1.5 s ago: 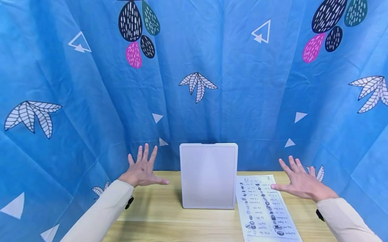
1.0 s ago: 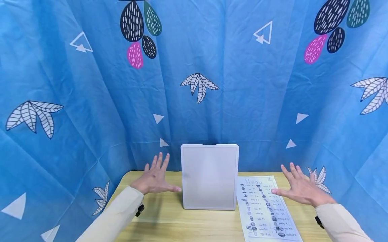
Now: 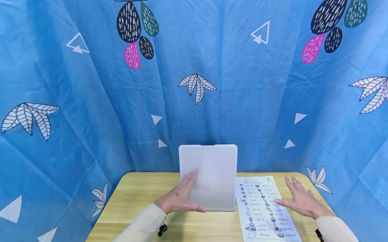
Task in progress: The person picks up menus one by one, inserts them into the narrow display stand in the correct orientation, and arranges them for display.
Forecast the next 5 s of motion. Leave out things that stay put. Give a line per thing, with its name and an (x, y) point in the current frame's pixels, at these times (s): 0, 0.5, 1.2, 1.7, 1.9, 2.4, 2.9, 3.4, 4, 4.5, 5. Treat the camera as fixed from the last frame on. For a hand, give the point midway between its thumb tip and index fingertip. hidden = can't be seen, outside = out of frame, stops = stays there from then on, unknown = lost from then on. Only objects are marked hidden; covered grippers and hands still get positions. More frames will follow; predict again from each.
left hand: (199, 189) (210, 194) (225, 200) (233, 203) (236, 204) (241, 207) (240, 212) stops
right hand: (280, 189) (281, 192) (280, 193) (281, 193) (281, 194) (281, 197) (280, 202) stops

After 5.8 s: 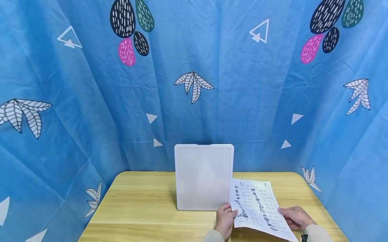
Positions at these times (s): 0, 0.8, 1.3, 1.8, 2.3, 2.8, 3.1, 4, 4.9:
white paper menu sheet: (256, 206) (259, 197) (263, 187) (264, 178) (263, 168) (256, 161) (251, 156) (232, 148) (216, 126)
left hand: (234, 210) (234, 202) (234, 192) (234, 184) (232, 175) (224, 168) (219, 167) (201, 162) (185, 143)
right hand: (277, 214) (280, 203) (283, 195) (287, 186) (287, 179) (280, 171) (274, 168) (255, 155) (240, 140)

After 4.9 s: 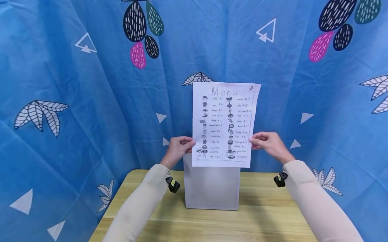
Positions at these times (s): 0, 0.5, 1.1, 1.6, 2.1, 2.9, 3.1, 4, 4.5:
white paper menu sheet: (224, 126) (220, 116) (215, 105) (215, 102) (216, 104) (215, 104) (215, 105) (213, 110) (213, 113)
left hand: (193, 142) (188, 131) (184, 123) (183, 119) (184, 120) (184, 121) (184, 122) (184, 126) (184, 130)
right hand: (248, 140) (243, 131) (238, 122) (238, 118) (238, 119) (238, 120) (238, 121) (237, 124) (237, 126)

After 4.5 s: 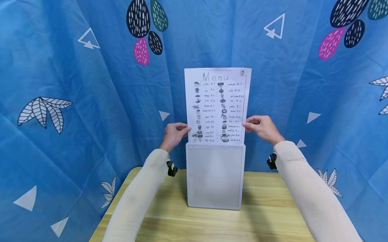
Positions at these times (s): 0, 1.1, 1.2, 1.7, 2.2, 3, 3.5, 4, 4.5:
white paper menu sheet: (217, 112) (217, 116) (216, 117) (215, 119) (215, 121) (215, 125) (216, 126) (216, 129) (215, 130)
right hand: (241, 124) (241, 129) (241, 129) (240, 130) (241, 130) (240, 133) (240, 129) (240, 129) (240, 125)

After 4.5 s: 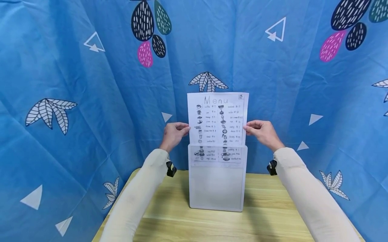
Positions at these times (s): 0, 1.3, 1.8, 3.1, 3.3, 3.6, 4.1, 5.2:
white paper menu sheet: (218, 132) (218, 137) (218, 138) (217, 145) (217, 145) (217, 144) (217, 144) (218, 149)
left hand: (187, 127) (187, 133) (188, 132) (187, 126) (187, 127) (187, 122) (186, 110) (186, 116)
right hand: (243, 127) (242, 133) (245, 119) (243, 126) (244, 121) (244, 116) (244, 113) (244, 117)

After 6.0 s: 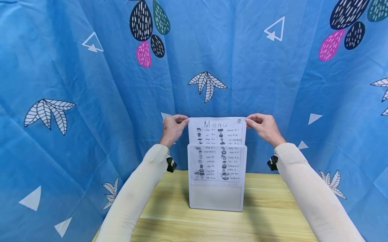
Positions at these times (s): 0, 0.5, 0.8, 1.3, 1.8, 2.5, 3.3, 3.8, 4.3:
white paper menu sheet: (217, 152) (217, 154) (217, 154) (217, 156) (217, 156) (217, 158) (217, 161) stops
left hand: (185, 119) (185, 121) (186, 122) (185, 123) (186, 124) (186, 126) (187, 128) stops
right hand: (244, 120) (244, 122) (244, 123) (243, 124) (243, 125) (243, 127) (243, 130) stops

